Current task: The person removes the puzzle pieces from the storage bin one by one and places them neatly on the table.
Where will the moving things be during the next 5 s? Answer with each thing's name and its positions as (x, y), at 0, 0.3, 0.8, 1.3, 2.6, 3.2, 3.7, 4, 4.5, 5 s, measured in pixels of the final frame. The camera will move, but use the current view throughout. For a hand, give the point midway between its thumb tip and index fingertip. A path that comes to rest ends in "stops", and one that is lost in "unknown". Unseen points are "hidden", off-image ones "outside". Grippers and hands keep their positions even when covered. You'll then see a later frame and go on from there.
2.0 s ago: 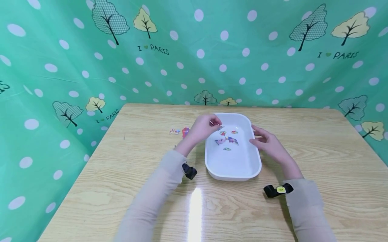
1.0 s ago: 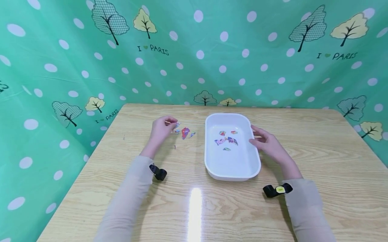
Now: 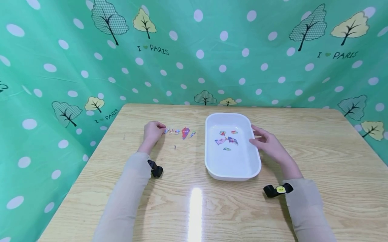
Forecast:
small green puzzle piece: (227, 149) (227, 149) (227, 149) (227, 149) hidden hidden hidden (227, 141) (215, 127) (195, 130)
left hand: (162, 128) (162, 128) (169, 122) (193, 117) (226, 148) (225, 149) (227, 147) (225, 142) (213, 127) (192, 132)

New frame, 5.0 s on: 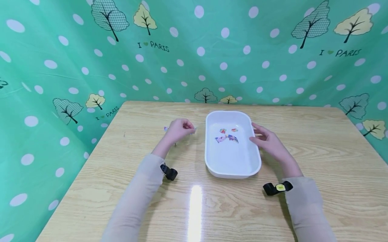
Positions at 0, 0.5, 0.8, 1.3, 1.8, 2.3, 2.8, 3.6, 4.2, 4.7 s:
small green puzzle piece: (195, 128) (190, 141) stops
light pink-purple puzzle piece: (220, 139) (220, 139) (220, 139) (220, 139) (220, 139) (220, 139) (221, 141) (222, 141) (226, 136) (223, 131)
left hand: (192, 130) (186, 142) (184, 144) (186, 137) (205, 128) (222, 131) (222, 137) (223, 138) (227, 136) (223, 131)

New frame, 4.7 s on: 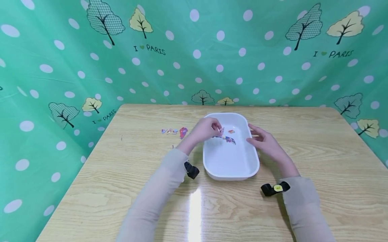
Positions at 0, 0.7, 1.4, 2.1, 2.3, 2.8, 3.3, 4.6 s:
light pink-purple puzzle piece: (220, 132) (196, 130) (178, 144) stops
left hand: (220, 133) (192, 130) (174, 144) (175, 142) (179, 137) (198, 130) (218, 135) (226, 146)

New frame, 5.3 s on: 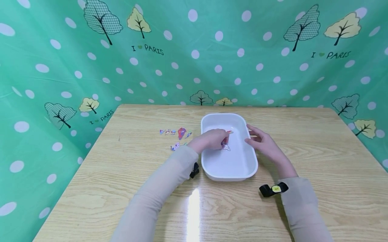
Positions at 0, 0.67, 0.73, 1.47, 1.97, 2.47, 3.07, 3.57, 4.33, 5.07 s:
dark purple puzzle piece: (226, 146) (225, 143) (226, 143) (231, 134) (210, 124) (179, 127) (168, 142) stops
left hand: (222, 147) (222, 144) (222, 144) (227, 134) (207, 126) (175, 129) (164, 141) (164, 143) (186, 129) (221, 131)

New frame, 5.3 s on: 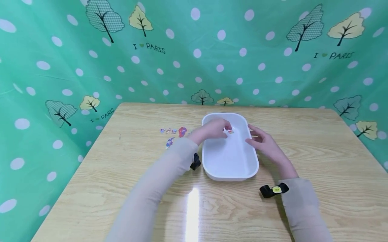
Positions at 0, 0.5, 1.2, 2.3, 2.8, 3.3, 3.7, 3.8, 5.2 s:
small orange-pink puzzle piece: (230, 132) (232, 132) (229, 136) (225, 134) (208, 129) (184, 129) (168, 132) (166, 135) hidden
left hand: (227, 134) (231, 136) (226, 140) (223, 135) (205, 130) (181, 129) (164, 133) (162, 135) (184, 128)

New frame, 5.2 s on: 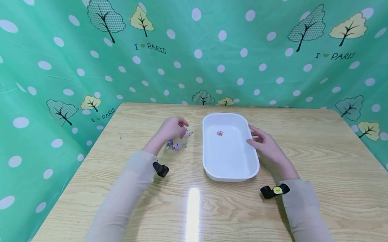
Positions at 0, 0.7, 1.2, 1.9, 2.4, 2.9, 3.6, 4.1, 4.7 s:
small red-green puzzle piece: (220, 133) (220, 133) (221, 132) (222, 134) (222, 135) (223, 134) (221, 128) (206, 124) (182, 123)
left hand: (185, 128) (216, 128) (222, 133) (221, 135) (220, 137) (222, 136) (220, 128) (204, 124) (178, 121)

